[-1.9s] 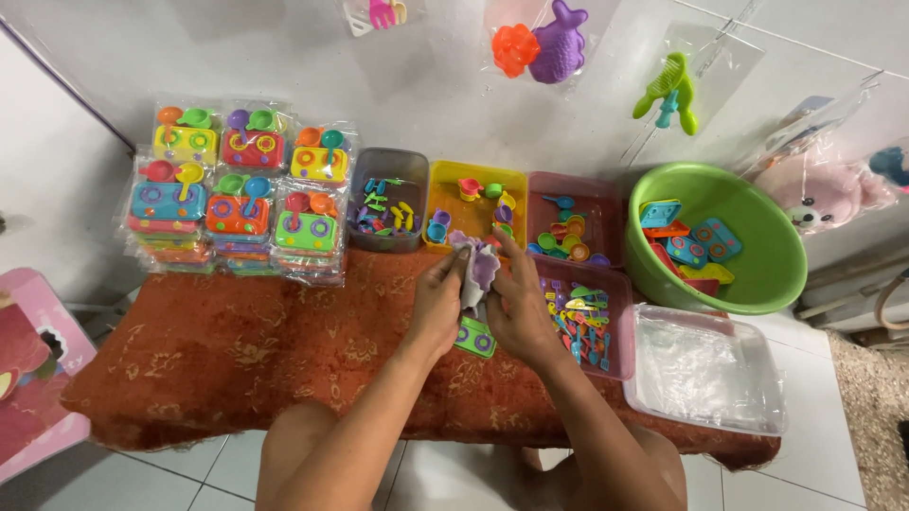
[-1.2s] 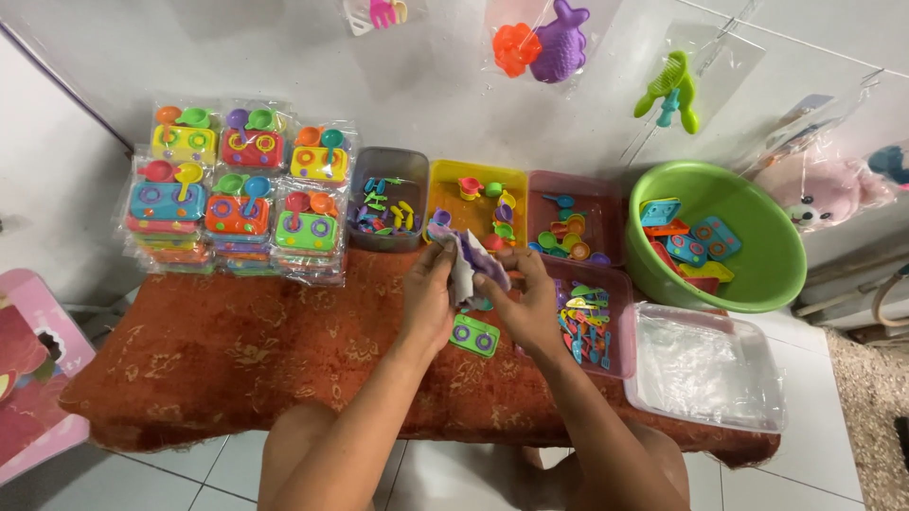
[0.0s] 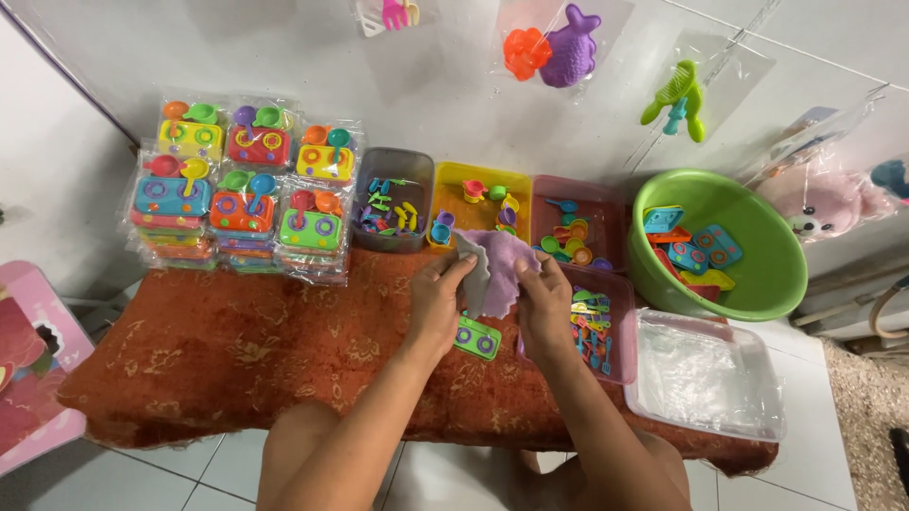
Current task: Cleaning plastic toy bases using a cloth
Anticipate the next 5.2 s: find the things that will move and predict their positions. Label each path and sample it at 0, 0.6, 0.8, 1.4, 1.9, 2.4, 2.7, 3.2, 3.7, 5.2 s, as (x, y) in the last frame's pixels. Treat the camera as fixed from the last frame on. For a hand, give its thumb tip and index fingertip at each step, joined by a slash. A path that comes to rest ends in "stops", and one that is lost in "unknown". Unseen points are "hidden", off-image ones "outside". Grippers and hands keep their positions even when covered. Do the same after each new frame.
lilac and gray cleaning cloth: (493, 270) (493, 270) (505, 277) (483, 288) (487, 289) (499, 290) (495, 292) (489, 305) (481, 303) (506, 304)
left hand: (475, 257)/(471, 251) (491, 272)/(488, 252) (495, 272)/(496, 249) (486, 253)/(490, 269) (475, 258)/(480, 273) (488, 281)/(485, 274) (482, 270)/(480, 276) (476, 287)/(475, 294) (466, 290)/(468, 292) (509, 310)/(504, 294)
right hand: (520, 259)/(521, 251) (482, 302)/(504, 247) (499, 295)/(523, 249) (470, 309)/(493, 255) (476, 311)/(497, 250) (500, 287)/(506, 260) (497, 311)/(511, 271) (500, 306)/(513, 281) (474, 323)/(491, 288) (516, 303)/(521, 286)

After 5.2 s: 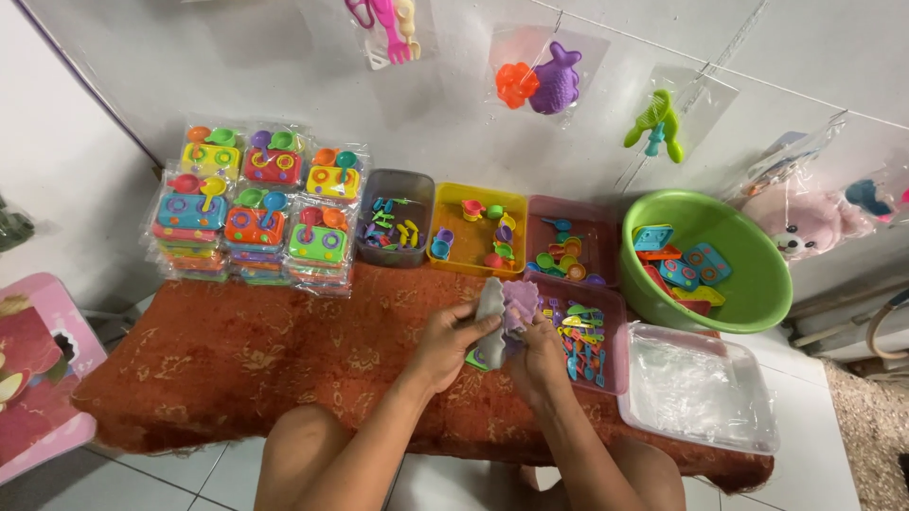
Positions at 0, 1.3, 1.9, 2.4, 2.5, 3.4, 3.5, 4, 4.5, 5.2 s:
lilac and gray cleaning cloth: (503, 315) (484, 317) (490, 315) (494, 310) (495, 308) (501, 312) (493, 314) (494, 317) (541, 292) (421, 326)
small purple toy pan: hidden hidden (489, 312) (488, 305) (489, 301) hidden hidden hidden (446, 313) (424, 320)
left hand: (505, 321)/(501, 306) (485, 308)/(475, 317) (476, 297)/(477, 305) (472, 301)/(476, 297) (473, 300)/(478, 293) (481, 298)/(482, 311) (475, 294)/(472, 326) (479, 295)/(476, 329) (457, 324)/(445, 309) (373, 305)/(361, 288)
right hand: (512, 314)/(516, 298) (489, 327)/(494, 301) (499, 315)/(500, 304) (498, 309)/(507, 293) (502, 308)/(507, 292) (491, 305)/(502, 293) (484, 314)/(490, 303) (491, 314)/(491, 299) (531, 294)/(546, 287) (480, 265)/(487, 255)

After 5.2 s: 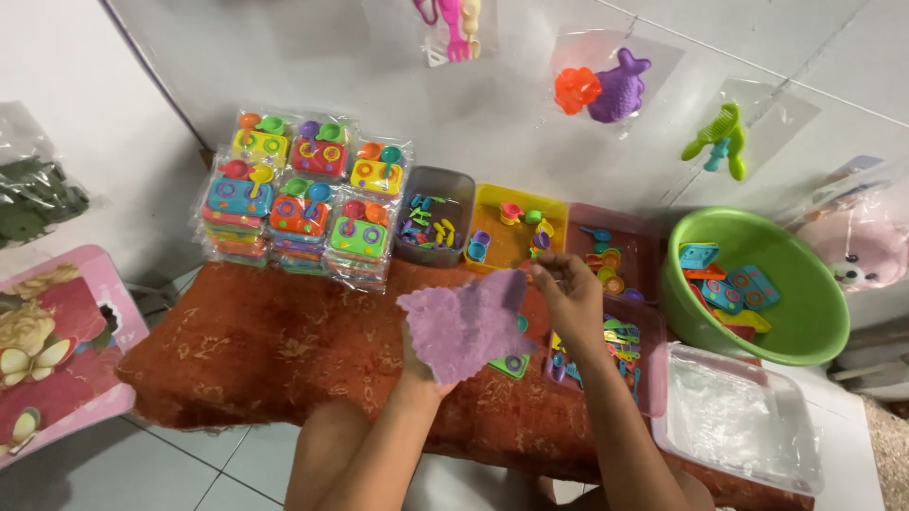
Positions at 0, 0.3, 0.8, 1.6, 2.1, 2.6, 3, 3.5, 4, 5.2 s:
lilac and gray cleaning cloth: (466, 325) (375, 307) (359, 294) (477, 313) (508, 307) (519, 305) (520, 300) (513, 305) stops
left hand: (422, 300)/(409, 281) (289, 302)/(327, 278) (295, 298)/(321, 283) (443, 271)/(480, 275) (496, 273)/(505, 274) (509, 269)/(521, 269) (508, 270)/(512, 277) (507, 270)/(508, 274) (502, 268)/(511, 280) (506, 271)/(507, 271)
right hand: (531, 269)/(538, 259) (433, 227)/(430, 220) (431, 217)/(427, 213) (500, 308)/(489, 299) (527, 309)/(513, 304) (551, 294)/(542, 289) (535, 300)/(531, 301) (527, 308)/(517, 305) (539, 297)/(533, 301) (533, 301)/(523, 298)

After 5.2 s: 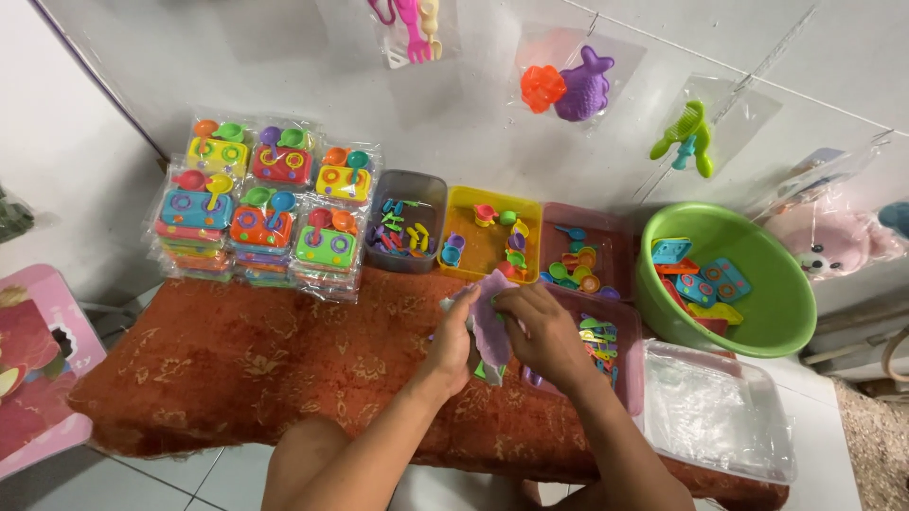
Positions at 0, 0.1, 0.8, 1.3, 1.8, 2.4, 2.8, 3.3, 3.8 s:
right hand: (505, 312)/(495, 310) (497, 325)/(484, 325) (501, 316)/(493, 315) (492, 317)/(481, 318) (512, 309)/(507, 316) (496, 317)/(489, 318) (500, 313)/(494, 316) (507, 311)/(502, 314) (490, 327)/(487, 332)

